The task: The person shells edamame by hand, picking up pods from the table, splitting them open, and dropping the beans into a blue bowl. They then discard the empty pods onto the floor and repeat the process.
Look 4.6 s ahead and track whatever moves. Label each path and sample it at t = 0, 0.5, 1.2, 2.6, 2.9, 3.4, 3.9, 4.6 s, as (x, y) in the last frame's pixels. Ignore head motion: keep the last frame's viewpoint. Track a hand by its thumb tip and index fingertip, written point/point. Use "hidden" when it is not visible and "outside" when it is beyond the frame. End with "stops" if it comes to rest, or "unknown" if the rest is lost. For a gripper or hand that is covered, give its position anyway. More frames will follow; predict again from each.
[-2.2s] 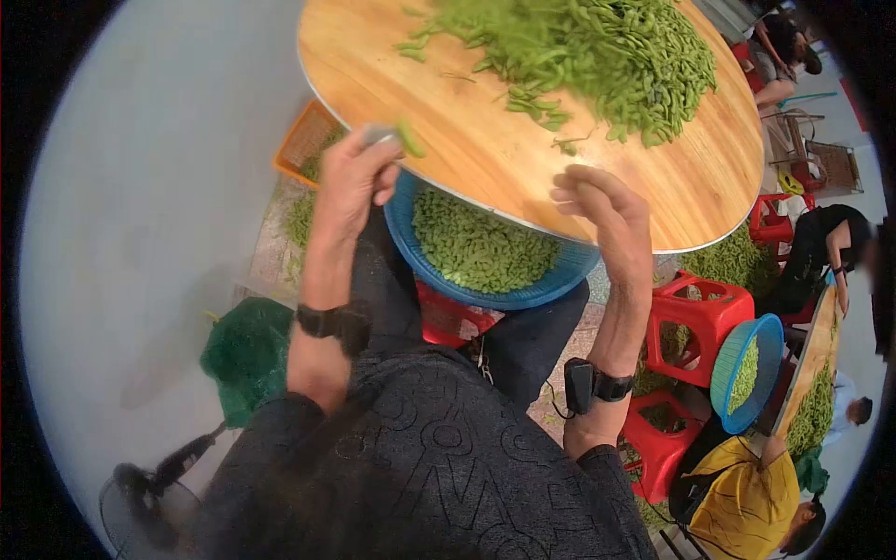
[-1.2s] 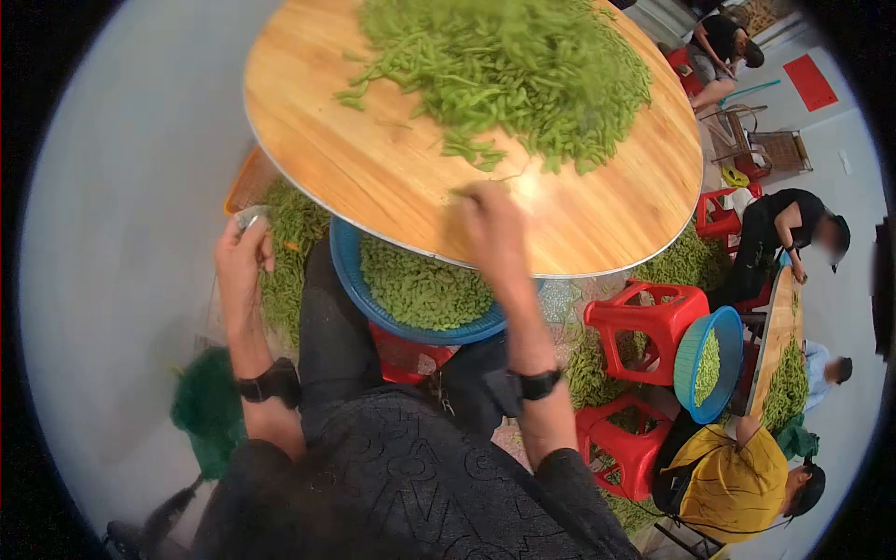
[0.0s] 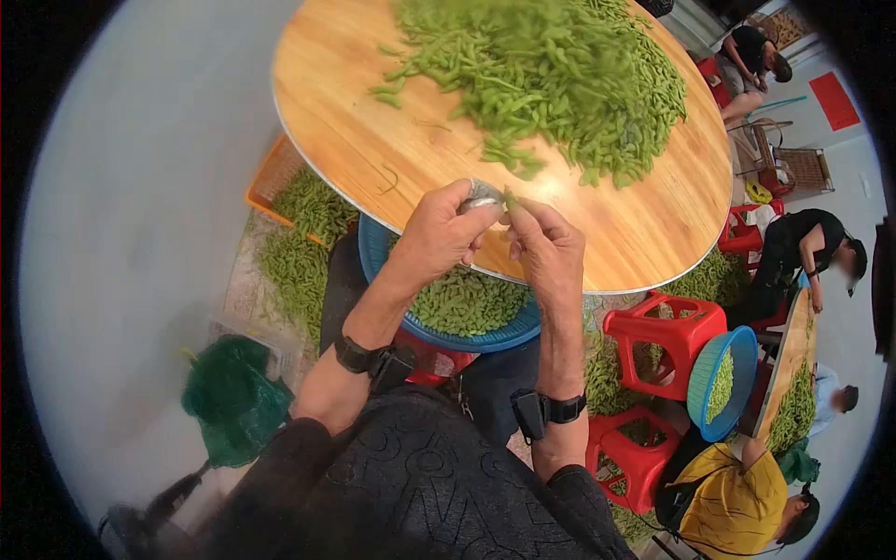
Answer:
long thin pod string: hidden hidden (504, 189) (506, 189) (506, 188) (507, 187) (505, 187) (480, 182)
left hand: (497, 208)/(497, 213) (494, 204)/(493, 213) (487, 205)/(484, 212) (490, 211)/(490, 215) (494, 209)/(492, 214) (495, 212)/(494, 216) (491, 209)/(492, 211) (267, 178)/(261, 166)
right hand: (516, 210)/(507, 204) (508, 217)/(509, 206) (501, 215)/(498, 205) (506, 213)/(501, 204) (508, 204)/(497, 201) (505, 213)/(502, 199) (512, 208)/(500, 203) (528, 226)/(510, 210)

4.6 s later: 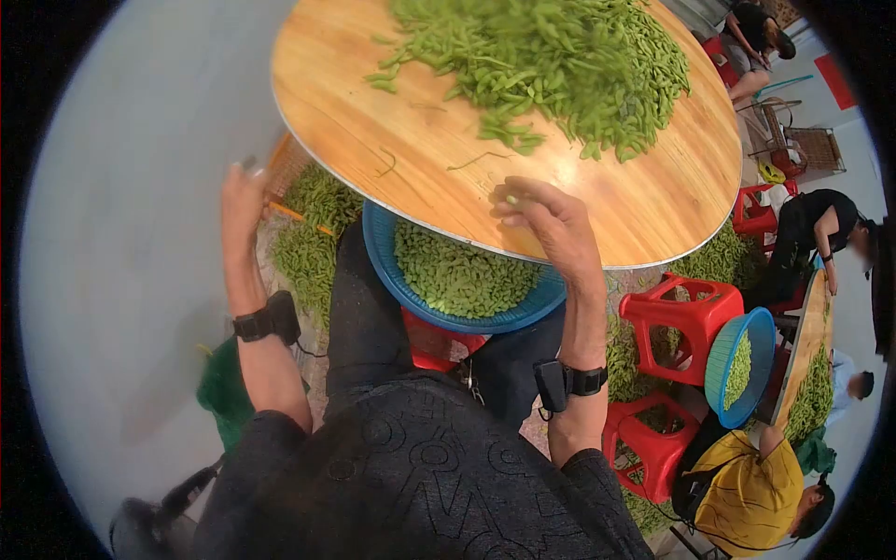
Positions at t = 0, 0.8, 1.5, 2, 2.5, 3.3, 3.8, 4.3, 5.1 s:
green edamame pod: hidden hidden hidden hidden (518, 134) (525, 166) stops
left hand: (268, 168)/(262, 158) (289, 194)/(288, 190) (253, 214)/(255, 210) (264, 220)/(267, 219) (328, 192)/(336, 183) (514, 174)/(512, 181) (521, 179)/(520, 184) stops
right hand: (526, 198)/(508, 184) (514, 217)/(497, 200) (299, 172)/(294, 140) (528, 127)/(529, 117) (527, 131)/(530, 127) (528, 190)/(533, 174) (536, 192)/(545, 173) (537, 193)/(545, 173) (528, 196)/(532, 175)

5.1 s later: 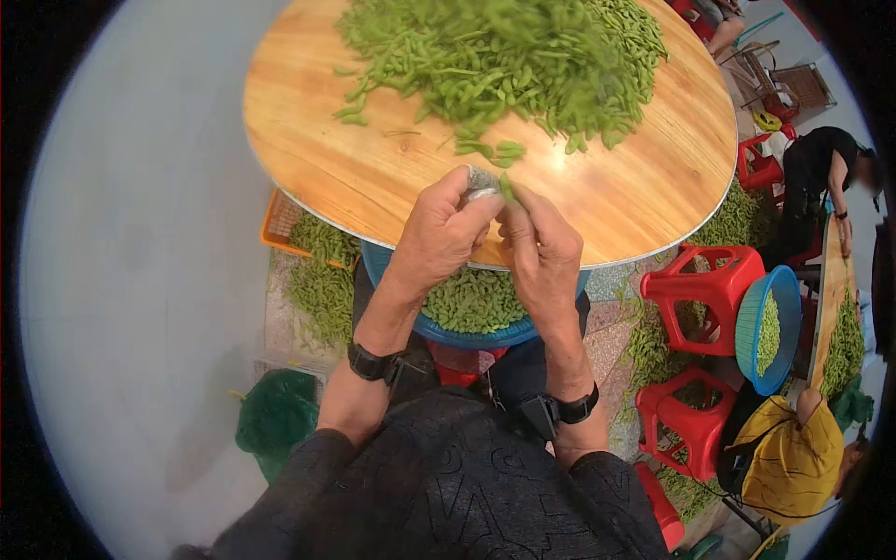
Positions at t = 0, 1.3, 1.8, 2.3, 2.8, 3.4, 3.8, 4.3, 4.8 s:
green edamame pod: (505, 186) (463, 191) (458, 196) (459, 203) (463, 209) (470, 217) (471, 223) (460, 213) (463, 206)
left hand: (499, 197)/(497, 202) (457, 198)/(455, 206) (451, 204)/(447, 211) (448, 209)/(446, 216) (453, 212)/(451, 220) (457, 219)/(457, 225) (456, 211)/(462, 217) (454, 213)/(451, 223) (450, 213)/(444, 217)
right hand: (511, 212)/(512, 188) (476, 201)/(472, 191) (473, 194)/(469, 193) (499, 192)/(486, 183) (475, 195)/(467, 199) (486, 202)/(474, 200) (491, 205)/(475, 203) (472, 206)/(462, 205) (473, 197)/(457, 196)

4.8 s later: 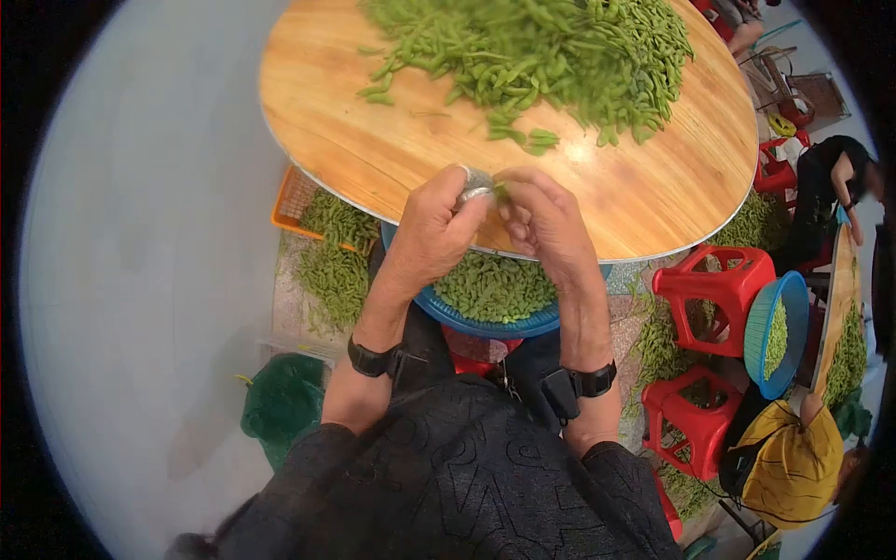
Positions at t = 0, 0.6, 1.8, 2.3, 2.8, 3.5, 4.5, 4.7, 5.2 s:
green edamame pod: (500, 192) (499, 190) (430, 177) (389, 179) (349, 182) hidden hidden hidden hidden
green edamame pod: hidden hidden hidden (536, 138) (536, 138) (522, 142) (449, 167) stops
left hand: (486, 198)/(480, 202) (484, 200)/(476, 208) (418, 178)/(417, 186) (366, 168)/(364, 154) (338, 167)/(343, 165) (356, 160)/(364, 148) (433, 171)/(444, 177) (436, 173)/(445, 181) (439, 179)/(440, 187)
right hand: (511, 184)/(494, 182) (514, 188)/(494, 186) (545, 260)/(527, 243) (398, 184)/(410, 144) (546, 140)/(545, 117) (532, 150)/(524, 147) (467, 175)/(460, 162) (476, 174)/(461, 163) (460, 186)/(455, 168)

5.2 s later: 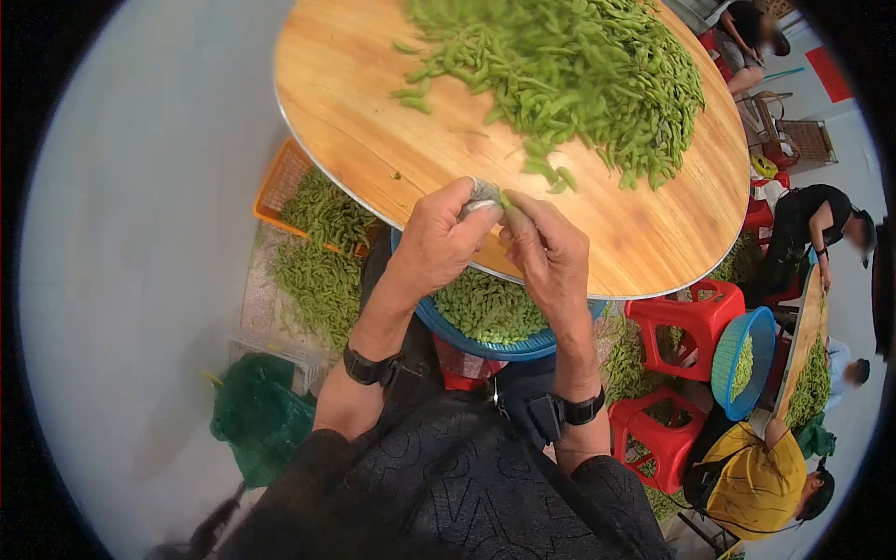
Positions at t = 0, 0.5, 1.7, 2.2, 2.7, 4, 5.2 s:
green edamame pod: (504, 200) (510, 212) (374, 194) (381, 190) stops
curved green edamame pod: hidden hidden hidden hidden (562, 174) (420, 197) (420, 197)
green edamame pod: hidden hidden hidden hidden (541, 176) (545, 196) (521, 229)
left hand: (494, 209)/(491, 216) (492, 221)/(488, 220) (363, 198)/(365, 193) (366, 193)/(369, 187) (488, 200)/(493, 198) (515, 205)/(519, 204) (507, 234)/(507, 238)
right hand: (511, 218)/(506, 199) (526, 206)/(503, 207) (534, 286)/(532, 275) (564, 185)/(565, 177) (553, 194)/(548, 194) (555, 202)/(546, 201) (534, 239)/(536, 234)

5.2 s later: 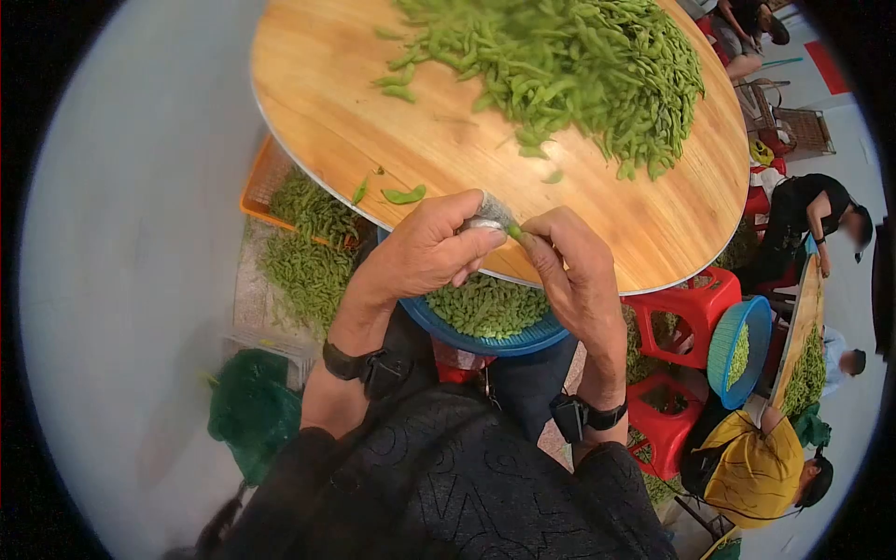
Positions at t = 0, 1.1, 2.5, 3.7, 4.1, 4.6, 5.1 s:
green edamame pod: (514, 230) (513, 227) (371, 188) hidden hidden (386, 193) (386, 193)
green edamame pod: hidden hidden hidden (513, 147) (501, 155) (488, 175) (492, 177)
left hand: (498, 235)/(498, 239) (498, 235)/(497, 237) (355, 182)/(352, 176) (407, 206)/(404, 197) (435, 204)/(439, 195) (470, 191)/(478, 187) (474, 192)/(481, 188)
right hand: (528, 240)/(530, 234) (528, 231)/(515, 225) (506, 302)/(503, 289) (523, 154)/(525, 142) (516, 157)/(512, 151) (503, 190)/(494, 182) (507, 186)/(495, 182)

